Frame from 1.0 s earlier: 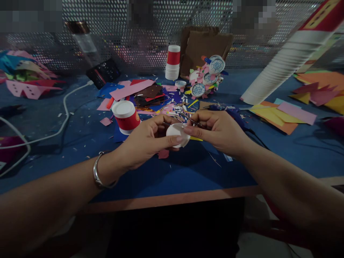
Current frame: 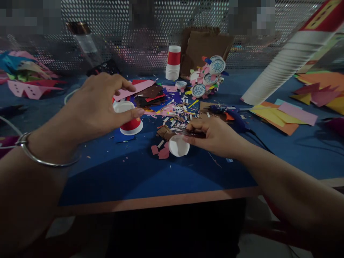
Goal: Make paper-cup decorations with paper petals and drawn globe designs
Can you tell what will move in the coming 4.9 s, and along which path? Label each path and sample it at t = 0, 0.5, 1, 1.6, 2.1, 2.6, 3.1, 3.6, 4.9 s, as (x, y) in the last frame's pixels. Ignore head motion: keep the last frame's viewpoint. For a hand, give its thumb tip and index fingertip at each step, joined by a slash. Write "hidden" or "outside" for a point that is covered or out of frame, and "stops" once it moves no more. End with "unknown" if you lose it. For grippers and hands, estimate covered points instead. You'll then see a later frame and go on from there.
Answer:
red and white paper cup: (129, 118) (134, 90) (176, 101) (178, 96) (179, 97) (175, 96) stops
small metal snips: (188, 133) (189, 136) (203, 112) (191, 120) (185, 122) (183, 122) stops
left hand: (137, 114)/(134, 90) (140, 94)/(128, 66) (174, 114)/(160, 100) (171, 112)/(161, 92) (175, 116)/(166, 95) (177, 120)/(161, 98) (173, 121)/(156, 102) stops
right hand: (182, 138)/(190, 140) (182, 144)/(190, 145) (183, 117)/(194, 120) (178, 126)/(186, 125) (183, 125)/(184, 133) (184, 122)/(190, 137) (183, 123)/(189, 139) (182, 123)/(189, 138) (182, 127)/(191, 140)

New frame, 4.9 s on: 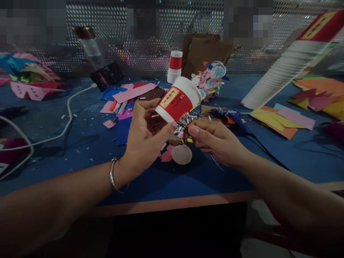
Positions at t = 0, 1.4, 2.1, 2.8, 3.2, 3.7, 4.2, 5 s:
red and white paper cup: (178, 101) (188, 105) (188, 105) (189, 105) (190, 105) stops
left hand: (178, 125)/(160, 106) (189, 134)/(170, 112) (191, 132)/(171, 114) (185, 120)/(170, 114) (184, 121)/(172, 114) (190, 125)/(176, 112) (191, 131)/(175, 109) (190, 128)/(175, 112)
right hand: (187, 131)/(195, 143) (188, 123)/(194, 139) (190, 118)/(192, 137) (190, 118)/(194, 139) (191, 121)/(198, 142) stops

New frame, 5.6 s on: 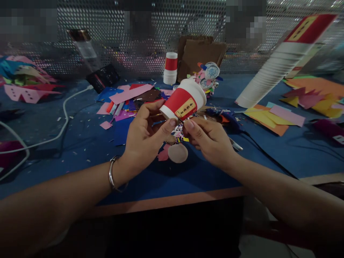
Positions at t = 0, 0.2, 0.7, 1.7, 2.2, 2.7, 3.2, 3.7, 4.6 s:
left hand: (178, 119)/(167, 106) (179, 119)/(167, 106) (186, 126)/(168, 111) (180, 120)/(170, 110) (183, 123)/(172, 112) (182, 126)/(172, 107) (179, 117)/(177, 104) (179, 118)/(178, 103) (182, 123)/(177, 103)

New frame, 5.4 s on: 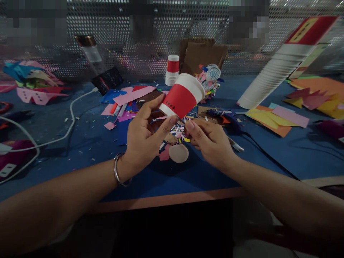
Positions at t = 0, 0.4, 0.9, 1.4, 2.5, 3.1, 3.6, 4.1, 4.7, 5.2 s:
red and white paper cup: (182, 97) (189, 105) (187, 105) (186, 106) (189, 103) (188, 106) (188, 106) (188, 102) (186, 106) (187, 106)
left hand: (177, 122)/(170, 98) (185, 131)/(173, 106) (182, 122)/(174, 111) (181, 122)/(173, 114) (180, 120)/(178, 104) (181, 127)/(177, 104) (183, 128)/(179, 103) (180, 123)/(174, 103) (182, 125)/(174, 106) (182, 125)/(175, 108)

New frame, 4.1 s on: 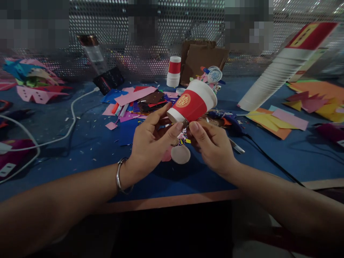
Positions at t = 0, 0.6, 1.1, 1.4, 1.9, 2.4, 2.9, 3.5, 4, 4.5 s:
red and white paper cup: (192, 103) (190, 108) (190, 107) (189, 106) (193, 105) (191, 105) (191, 105) (186, 103) (187, 118) (187, 118)
small metal snips: (189, 126) (187, 127) (186, 127) (186, 126) (189, 126) (187, 126) (187, 125) (186, 123) (195, 110) (193, 112)
left hand: (184, 125)/(178, 104) (185, 126)/(177, 107) (185, 126)/(178, 109) (186, 126)/(175, 105) (186, 127)/(177, 103) (189, 127)/(173, 114) (188, 129)/(172, 114) (184, 127)/(170, 113) (178, 123)/(170, 107) (173, 114)/(174, 106)
right hand: (190, 122)/(193, 141) (187, 121)/(189, 141) (186, 121)/(192, 143) (185, 119)/(191, 141) (189, 120)/(193, 141) (187, 121)/(193, 142) (187, 120)/(194, 141) (186, 118)/(192, 139) (199, 109)/(199, 131) (196, 112)/(197, 132)

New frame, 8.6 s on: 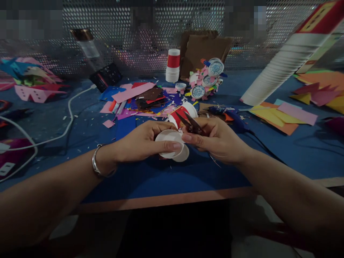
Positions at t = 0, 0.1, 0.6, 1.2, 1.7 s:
white paper cup base: (169, 143) (170, 145) (169, 128) (172, 133) (171, 134)
small metal snips: (192, 125) (193, 125) (184, 121) (183, 127) (185, 129)
left hand: (188, 153)/(176, 147) (191, 155)/(178, 148) (183, 128)/(176, 128) (183, 137)/(181, 139) (184, 139)/(175, 140)
right hand: (180, 144)/(188, 141) (181, 145)/(187, 141) (184, 124)/(188, 135) (178, 141)/(188, 138) (179, 136)/(191, 140)

